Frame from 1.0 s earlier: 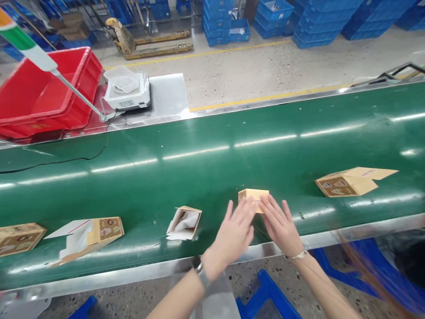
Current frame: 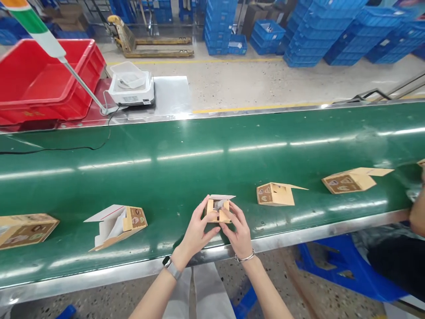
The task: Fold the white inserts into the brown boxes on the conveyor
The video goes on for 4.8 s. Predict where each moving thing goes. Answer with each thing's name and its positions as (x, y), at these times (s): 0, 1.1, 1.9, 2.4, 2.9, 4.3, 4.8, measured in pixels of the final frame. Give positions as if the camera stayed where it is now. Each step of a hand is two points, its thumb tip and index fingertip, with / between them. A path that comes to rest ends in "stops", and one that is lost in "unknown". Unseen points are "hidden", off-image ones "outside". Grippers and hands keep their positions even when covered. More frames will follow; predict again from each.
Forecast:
brown carton with white insert: (218, 210) (256, 198) (274, 194) (283, 192) (291, 186) (345, 178) (345, 178)
brown carton with white insert: (120, 225) (120, 225) (120, 225) (120, 225) (120, 225) (240, 195) (244, 192)
left hand: (219, 226)/(220, 213) (242, 204)/(231, 187) (255, 195)/(257, 189) (268, 195)/(264, 184) (272, 196)/(264, 174) (226, 227)/(221, 207) (234, 208)/(236, 204)
right hand: (222, 221)/(222, 208) (249, 207)/(254, 196) (262, 196)/(265, 192) (272, 194)/(271, 189) (272, 194)/(275, 183) (232, 220)/(240, 199) (241, 209)/(238, 200)

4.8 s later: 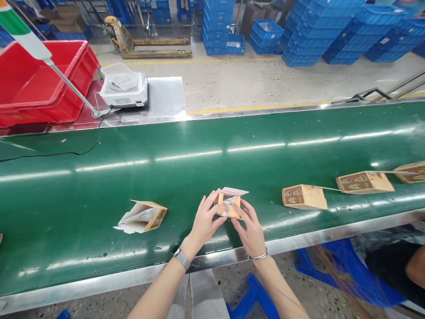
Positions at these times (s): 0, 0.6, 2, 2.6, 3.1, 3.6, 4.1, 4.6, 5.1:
brown carton with white insert: (229, 204) (246, 199) (347, 174) stops
brown carton with white insert: (143, 217) (143, 217) (202, 206) (217, 200) (233, 200) (243, 197) (253, 196) (236, 198) (246, 198)
left hand: (227, 214)/(229, 209) (236, 200)/(236, 186) (202, 204)/(194, 195) (223, 216)/(218, 199) (232, 205)/(233, 195) (242, 192)/(238, 187) (250, 190)/(249, 182) (240, 190)/(239, 185) (251, 193)/(247, 187)
right hand: (233, 216)/(231, 206) (246, 199)/(250, 192) (212, 204)/(220, 196) (222, 207)/(219, 196) (236, 200)/(229, 201) (248, 193)/(254, 185) (261, 190)/(259, 185) (248, 193)/(243, 186) (257, 194)/(252, 185)

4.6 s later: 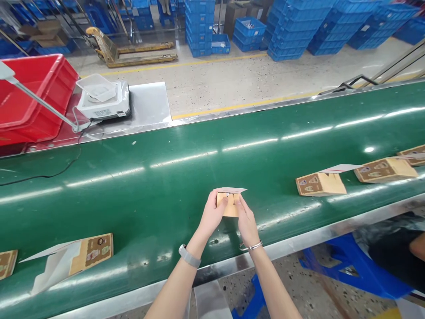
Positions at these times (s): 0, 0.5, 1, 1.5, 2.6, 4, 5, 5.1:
brown carton with white insert: (228, 203) (240, 201) (238, 197) (243, 204) (297, 185) stops
brown carton with white insert: (76, 257) (76, 257) (76, 257) (76, 257) (134, 251) (196, 220) (198, 212) (197, 215)
left hand: (228, 196)/(227, 191) (240, 198)/(236, 192) (233, 190)/(232, 177) (240, 219)/(241, 197) (173, 253)/(174, 239) (197, 214)/(197, 204) (205, 215)/(198, 191) (204, 225)/(196, 193)
right hand: (237, 198)/(233, 190) (246, 198)/(243, 189) (232, 201)/(241, 184) (238, 215)/(242, 195) (178, 247)/(169, 234) (205, 214)/(210, 200) (209, 212)/(212, 197) (206, 221)/(212, 199)

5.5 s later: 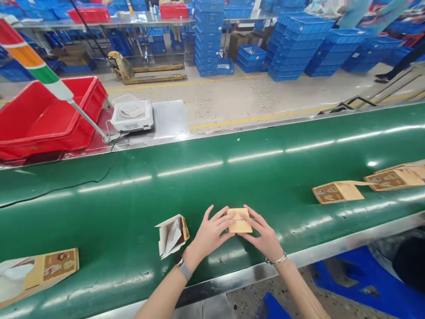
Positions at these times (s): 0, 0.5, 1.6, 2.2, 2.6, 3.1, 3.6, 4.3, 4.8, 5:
brown carton with white insert: (239, 221) (273, 224) stops
brown carton with white insert: (173, 235) (173, 235) (208, 223) (226, 223) (215, 225) (205, 248) stops
brown carton with white insert: (40, 273) (40, 273) (40, 273) (40, 273) (40, 273) (40, 273) (147, 255) (172, 247) (188, 244) (195, 240)
left hand: (236, 231)/(241, 221) (191, 271)/(179, 254) (217, 217)/(212, 212) (243, 236)/(226, 204) (232, 235)/(230, 223) (143, 301)/(124, 298) (174, 262)/(173, 246) (176, 239)/(178, 228) (203, 259)/(185, 224) (203, 255)/(196, 234)
right hand: (242, 228)/(241, 212) (208, 251)/(211, 222) (222, 215)/(224, 208) (235, 213)/(237, 204) (235, 235)/(232, 218) (183, 275)/(181, 245) (174, 254)/(167, 246) (182, 242)/(189, 225) (195, 246)/(201, 217) (202, 253)/(198, 227)

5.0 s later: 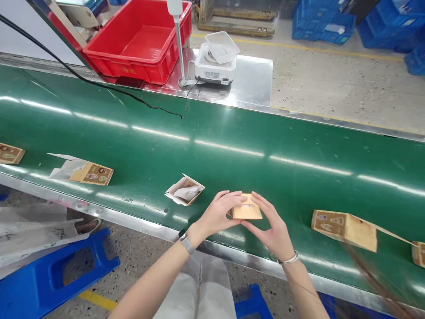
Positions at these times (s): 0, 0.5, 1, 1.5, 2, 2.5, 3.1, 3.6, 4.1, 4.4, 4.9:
brown carton with white insert: (246, 207) (321, 237) stops
brown carton with white insert: (185, 190) (185, 190) (218, 197) (231, 206) (243, 209) (258, 210) (260, 223) stops
brown carton with white insert: (85, 172) (85, 172) (85, 172) (85, 172) (85, 172) (85, 172) (85, 172) (148, 201) (163, 210) (172, 211) (192, 213)
left hand: (247, 223)/(247, 203) (205, 230)/(196, 221) (211, 215)/(213, 199) (224, 205)/(222, 199) (239, 203)/(240, 196) (252, 226)/(254, 205) (155, 227)/(142, 224) (172, 213)/(172, 200) (184, 218)/(189, 211) (189, 214)/(184, 202) (201, 206)/(202, 199)
right hand: (244, 220)/(251, 197) (255, 234)/(273, 222) (218, 213)/(222, 197) (237, 206)/(246, 198) (245, 205)/(248, 199) (255, 221)/(262, 202) (264, 238)/(293, 233) (179, 212)/(176, 196) (189, 216)/(188, 198) (198, 216)/(197, 202) (210, 205)/(214, 198)

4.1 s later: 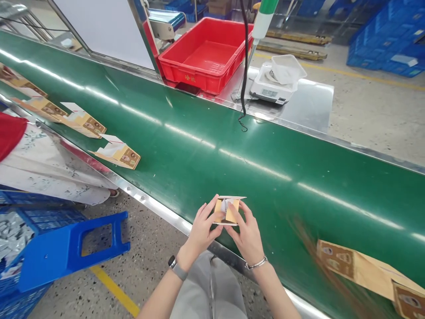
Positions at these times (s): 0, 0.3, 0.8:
brown carton with white insert: (226, 211) (238, 215) (253, 223)
left hand: (221, 223)/(226, 217) (230, 220)/(225, 207) (243, 217)/(242, 209)
right hand: (227, 223)/(230, 204) (237, 225)/(237, 210) (253, 217)/(253, 211)

